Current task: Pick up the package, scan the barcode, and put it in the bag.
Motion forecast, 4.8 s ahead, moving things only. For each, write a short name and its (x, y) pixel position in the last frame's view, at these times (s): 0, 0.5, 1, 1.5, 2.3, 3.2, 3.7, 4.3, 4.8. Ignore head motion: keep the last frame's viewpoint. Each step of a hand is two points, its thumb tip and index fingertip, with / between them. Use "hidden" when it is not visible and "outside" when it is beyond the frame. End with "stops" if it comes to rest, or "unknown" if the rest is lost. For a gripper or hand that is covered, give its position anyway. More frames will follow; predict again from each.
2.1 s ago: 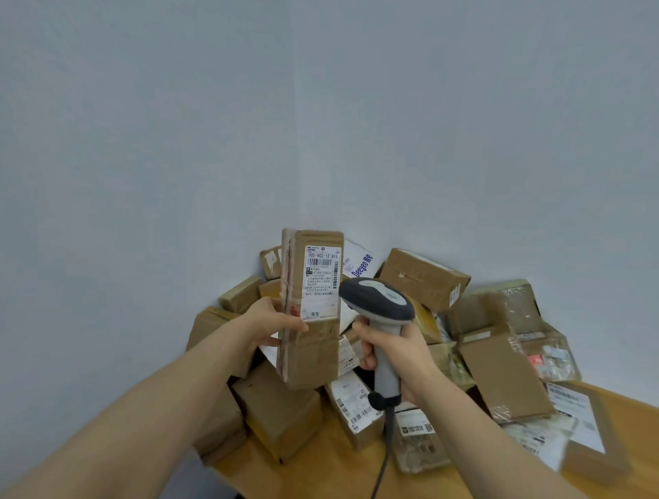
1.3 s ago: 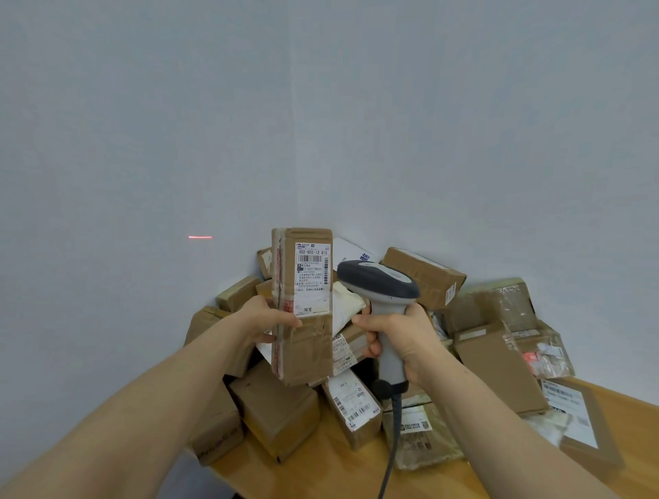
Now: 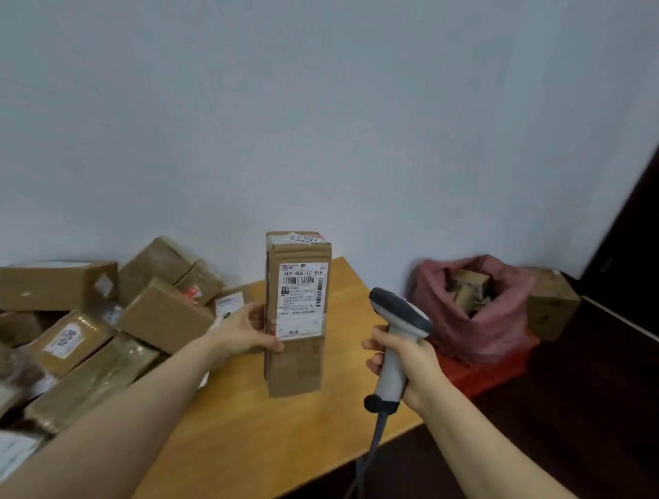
handheld barcode scanner: (396, 342) (554, 317) (565, 286) (547, 280) (560, 277) (550, 279) (466, 325) (157, 421) (15, 385)
long brown cardboard box: (297, 312) (465, 275) (481, 256) (489, 272) (513, 284) (503, 324) stops
left hand: (285, 354)/(272, 313) (452, 276)/(442, 286) (481, 255)/(468, 261) (497, 265)/(479, 262) (512, 290)/(500, 279) (491, 285)/(468, 273) (404, 332)/(370, 313) outside outside
right hand: (369, 335)/(372, 335) (525, 309)/(529, 310) (545, 282)/(545, 282) (532, 273)/(535, 281) (545, 274)/(547, 274) (533, 279)/(533, 277) (450, 332)/(449, 333) (115, 449)/(124, 444) outside

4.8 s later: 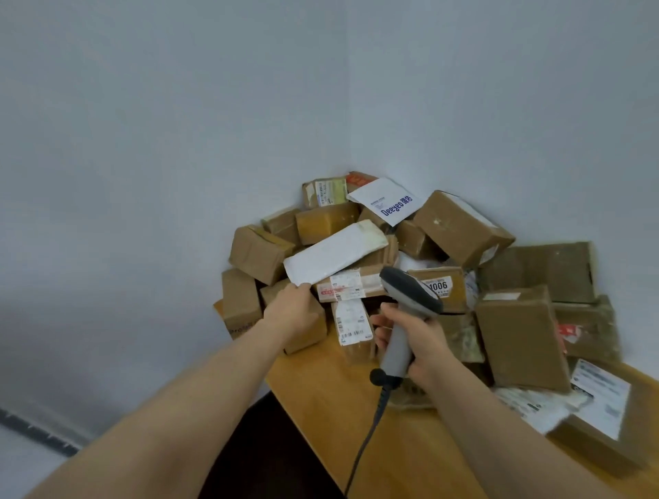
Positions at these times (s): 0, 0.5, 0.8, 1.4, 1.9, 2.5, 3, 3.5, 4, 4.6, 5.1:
handheld barcode scanner: (404, 320) (370, 276) (355, 261) (334, 252) (342, 243) (350, 226) (380, 247) outside hidden hidden hidden
white padded mailer: (336, 251) (340, 242) (316, 207) (306, 201) (303, 195) (307, 195) (332, 203) (566, 420) hidden hidden hidden
left hand: (322, 305)/(315, 296) (309, 266)/(316, 250) (293, 225)/(295, 219) (285, 223)/(288, 218) (283, 218)/(286, 211) (289, 218)/(293, 209) (315, 229)/(319, 222) (523, 416)/(531, 410) unknown
right hand: (376, 309)/(379, 311) (353, 266)/(356, 271) (339, 251)/(343, 254) (311, 241)/(320, 246) (318, 238)/(325, 241) (327, 221)/(333, 225) (359, 233)/(362, 236) (587, 461)/(622, 471) unknown

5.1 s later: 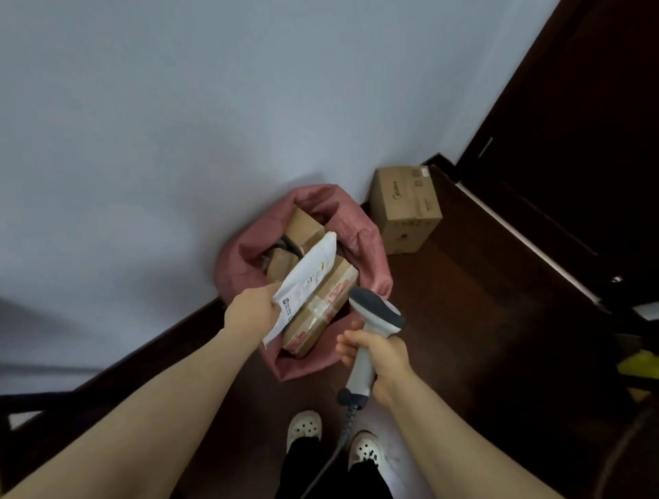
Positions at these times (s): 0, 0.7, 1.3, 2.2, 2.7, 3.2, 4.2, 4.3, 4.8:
handheld barcode scanner: (370, 340) (349, 317) outside hidden hidden hidden hidden hidden hidden
white padded mailer: (303, 285) (314, 271) (307, 284) stops
left hand: (270, 300)/(283, 288) (300, 319)/(302, 278) outside unknown
right hand: (343, 338)/(346, 332) (326, 316)/(329, 309) outside unknown

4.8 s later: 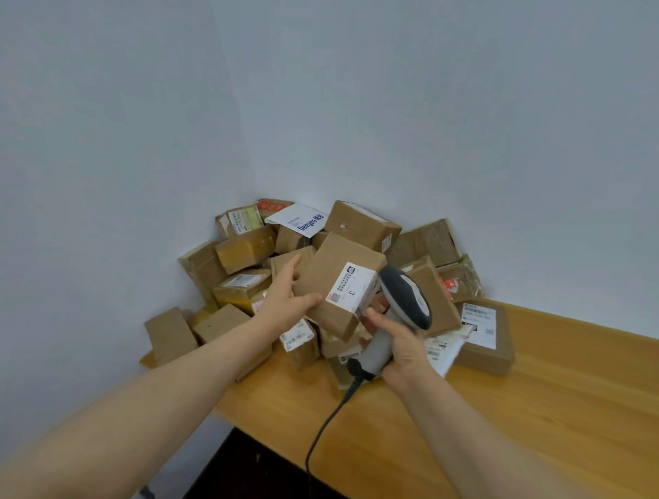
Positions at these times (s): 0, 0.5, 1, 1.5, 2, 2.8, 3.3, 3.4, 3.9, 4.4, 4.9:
handheld barcode scanner: (393, 321) (381, 311) (350, 322) (322, 324) (303, 341) (302, 345) (317, 352) (345, 363) outside hidden outside
cardboard box with yellow tape: (340, 284) (308, 287) (287, 293) (241, 317) (232, 300) (231, 298) (257, 302) (279, 307) outside outside outside
left hand: (322, 295)/(305, 255) (323, 305)/(278, 277) (298, 323)/(290, 301) (215, 308)/(234, 302) (233, 309)/(221, 298) (227, 304)/(219, 292) (252, 309)/(243, 297) (273, 313)/(263, 301) outside/(614, 400) outside outside
right hand: (360, 316)/(370, 307) (349, 313)/(357, 300) (316, 304)/(336, 300) (293, 318)/(304, 310) (268, 349)/(279, 345) (268, 352)/(281, 352) (284, 350)/(292, 354) (310, 358)/(318, 361) outside unknown

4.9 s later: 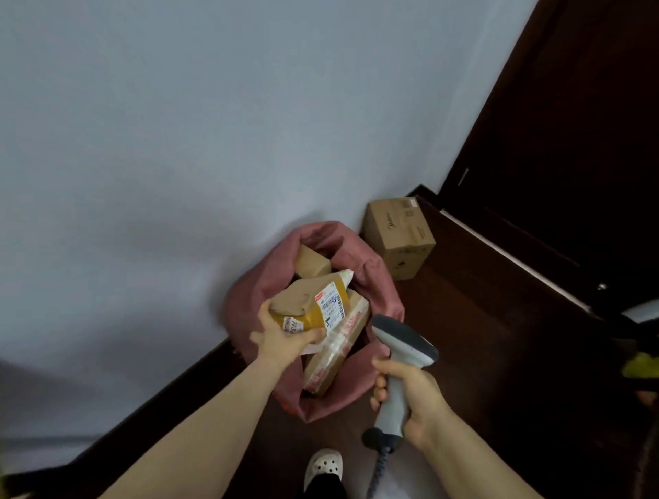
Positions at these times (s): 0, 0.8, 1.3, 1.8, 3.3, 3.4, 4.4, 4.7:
handheld barcode scanner: (398, 374) (392, 347) outside hidden hidden hidden hidden hidden
cardboard box with yellow tape: (311, 307) (328, 282) (332, 348) hidden hidden hidden hidden hidden
left hand: (322, 331)/(267, 301) (334, 311)/(316, 278) outside/(205, 434) unknown
right hand: (368, 372)/(375, 374) (368, 345)/(377, 347) outside unknown

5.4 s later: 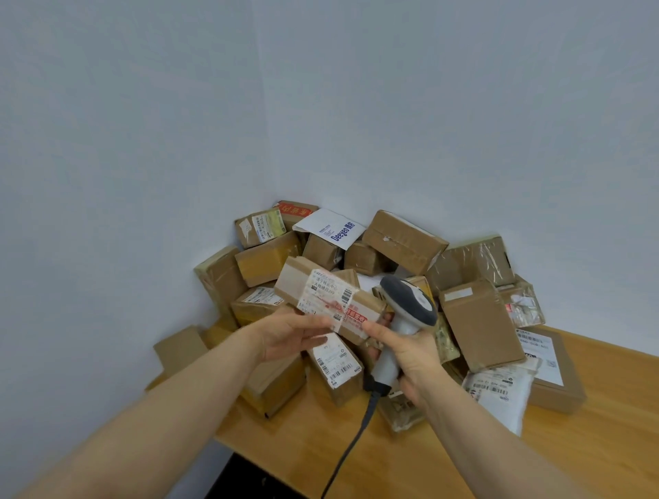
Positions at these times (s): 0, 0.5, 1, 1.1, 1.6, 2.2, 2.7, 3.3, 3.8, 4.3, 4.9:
handheld barcode scanner: (398, 329) (398, 329) (384, 338) (385, 336) (388, 335) (386, 335) (592, 429) hidden hidden outside outside
slim cardboard box with red-printed tape: (328, 298) (317, 290) (313, 279) (313, 278) (314, 278) (317, 277) (486, 304) outside hidden outside outside
left hand: (336, 329)/(339, 311) (289, 304)/(288, 272) (290, 294)/(281, 265) (291, 293)/(282, 265) (294, 292)/(285, 263) (302, 293)/(293, 265) (444, 328)/(433, 299) outside outside outside outside
right hand: (361, 327)/(375, 317) (370, 322)/(377, 325) (350, 344)/(360, 342) (352, 342)/(362, 340) (354, 341)/(365, 338) (353, 338)/(364, 335) (544, 408)/(553, 410) unknown

